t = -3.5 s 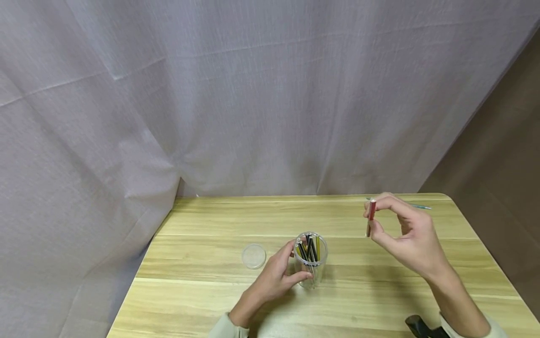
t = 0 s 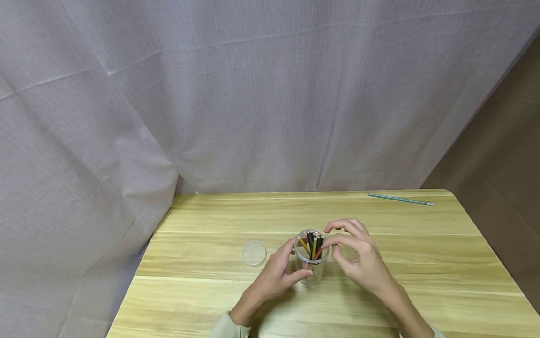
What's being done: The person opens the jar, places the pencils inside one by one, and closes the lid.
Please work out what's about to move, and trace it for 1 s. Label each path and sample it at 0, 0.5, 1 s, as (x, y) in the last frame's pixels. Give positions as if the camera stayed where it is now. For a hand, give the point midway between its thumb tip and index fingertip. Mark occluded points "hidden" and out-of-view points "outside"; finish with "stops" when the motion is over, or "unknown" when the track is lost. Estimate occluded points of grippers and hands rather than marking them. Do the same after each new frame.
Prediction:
right hand: (337, 246) (367, 225) (405, 203)

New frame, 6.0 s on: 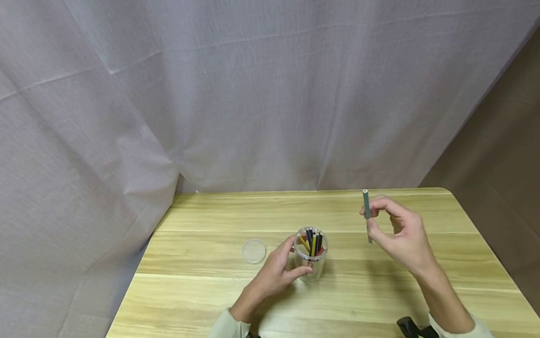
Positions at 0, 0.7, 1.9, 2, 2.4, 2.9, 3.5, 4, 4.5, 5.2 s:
teal pencil: (368, 216) (348, 223) (315, 253) (314, 254) (314, 257) hidden hidden hidden hidden hidden
left hand: (318, 251) (318, 250) (317, 251) (317, 251) (317, 251) (318, 251) (309, 249) (284, 245) (268, 247) (265, 248)
right hand: (374, 217) (354, 224) (322, 254) (322, 254) (327, 252) (333, 251) (330, 246) (325, 248) (320, 254) (321, 255)

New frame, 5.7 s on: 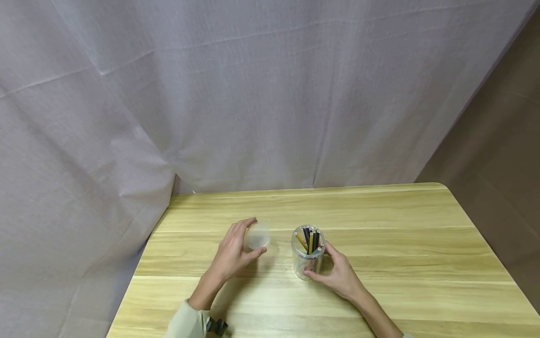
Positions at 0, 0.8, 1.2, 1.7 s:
round clear plastic lid: (257, 237) (293, 233) (306, 240) (311, 242)
left hand: (270, 234) (304, 230) (316, 236) (321, 240)

